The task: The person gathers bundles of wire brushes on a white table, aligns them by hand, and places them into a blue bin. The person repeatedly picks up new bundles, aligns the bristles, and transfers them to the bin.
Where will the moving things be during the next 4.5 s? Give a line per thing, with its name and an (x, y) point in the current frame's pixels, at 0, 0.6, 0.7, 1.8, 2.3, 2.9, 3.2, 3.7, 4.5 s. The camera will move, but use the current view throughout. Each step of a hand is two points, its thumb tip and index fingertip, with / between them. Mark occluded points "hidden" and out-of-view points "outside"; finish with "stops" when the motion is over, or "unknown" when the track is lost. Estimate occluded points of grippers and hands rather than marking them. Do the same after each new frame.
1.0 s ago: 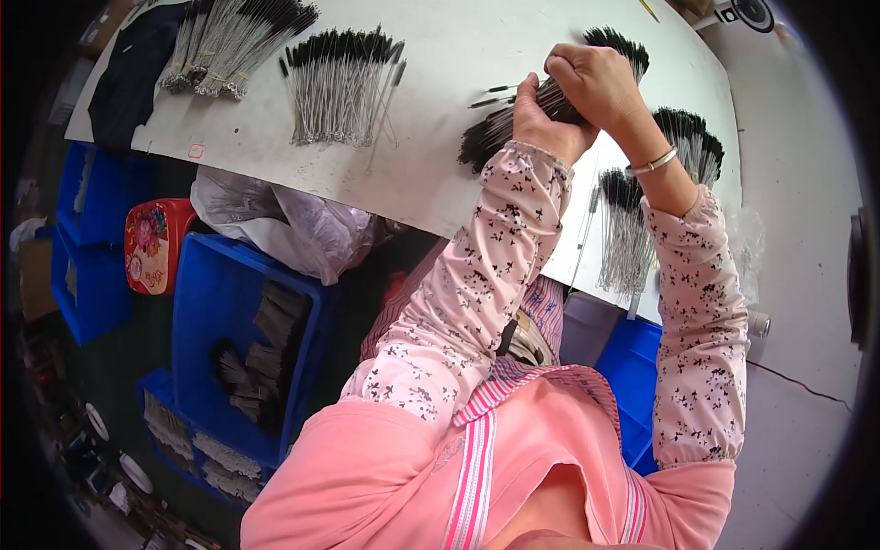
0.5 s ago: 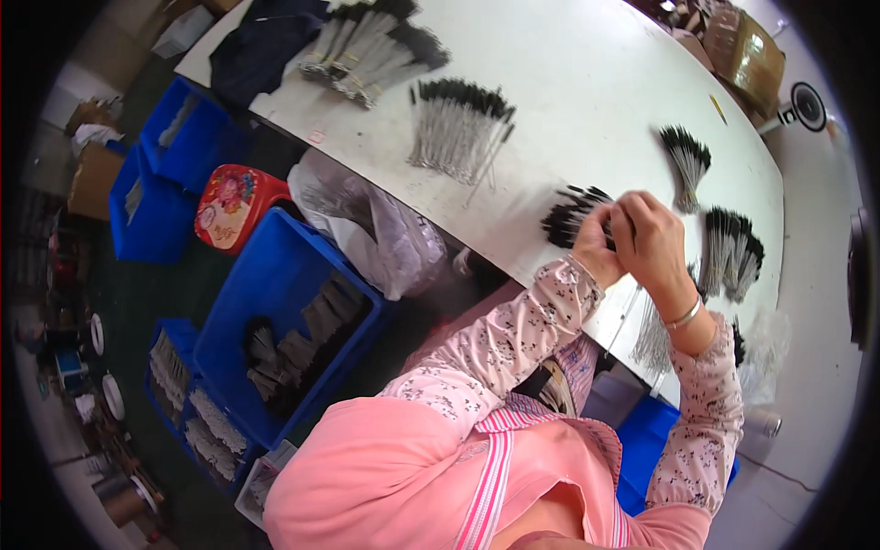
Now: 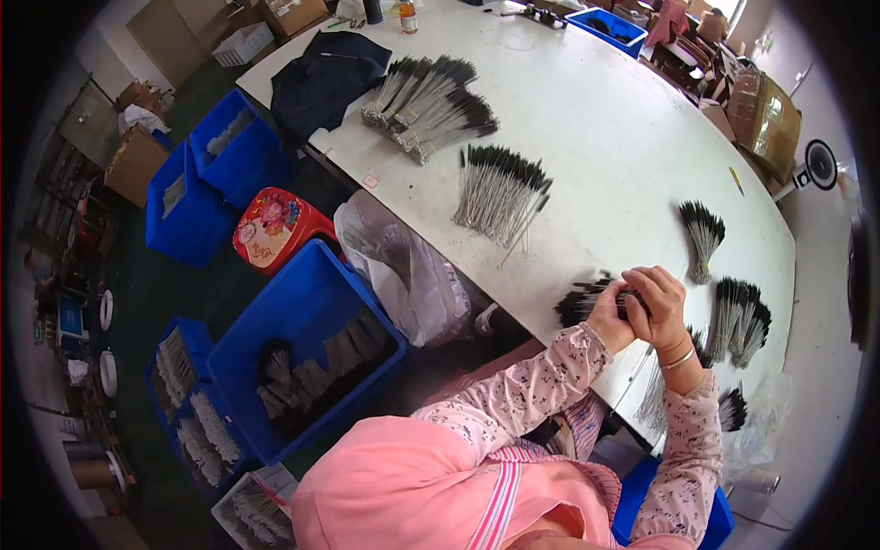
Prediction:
large bundle of black-tipped wire brushes: (605, 300) (609, 297) (601, 295) (646, 280) (566, 393) (581, 407) (577, 408) (564, 400) (568, 402)
yellow rubber band: hidden hidden hidden hidden hidden hidden hidden (635, 384) (586, 378)
left hand: (621, 277)/(633, 275) (639, 268)/(646, 272) (630, 264)/(637, 268) (593, 218)/(613, 238) (572, 390)/(587, 385) (581, 422)/(595, 402) (578, 424)/(594, 405) (569, 413)/(593, 392) (565, 421)/(593, 393)
right hand: (628, 299)/(631, 275) (636, 282)/(645, 280) (627, 279)/(633, 273) (672, 220)/(676, 221) (598, 324)/(597, 320) (702, 395)/(699, 395) (694, 403)/(694, 402) (648, 372)/(655, 361) (596, 388)/(596, 387)

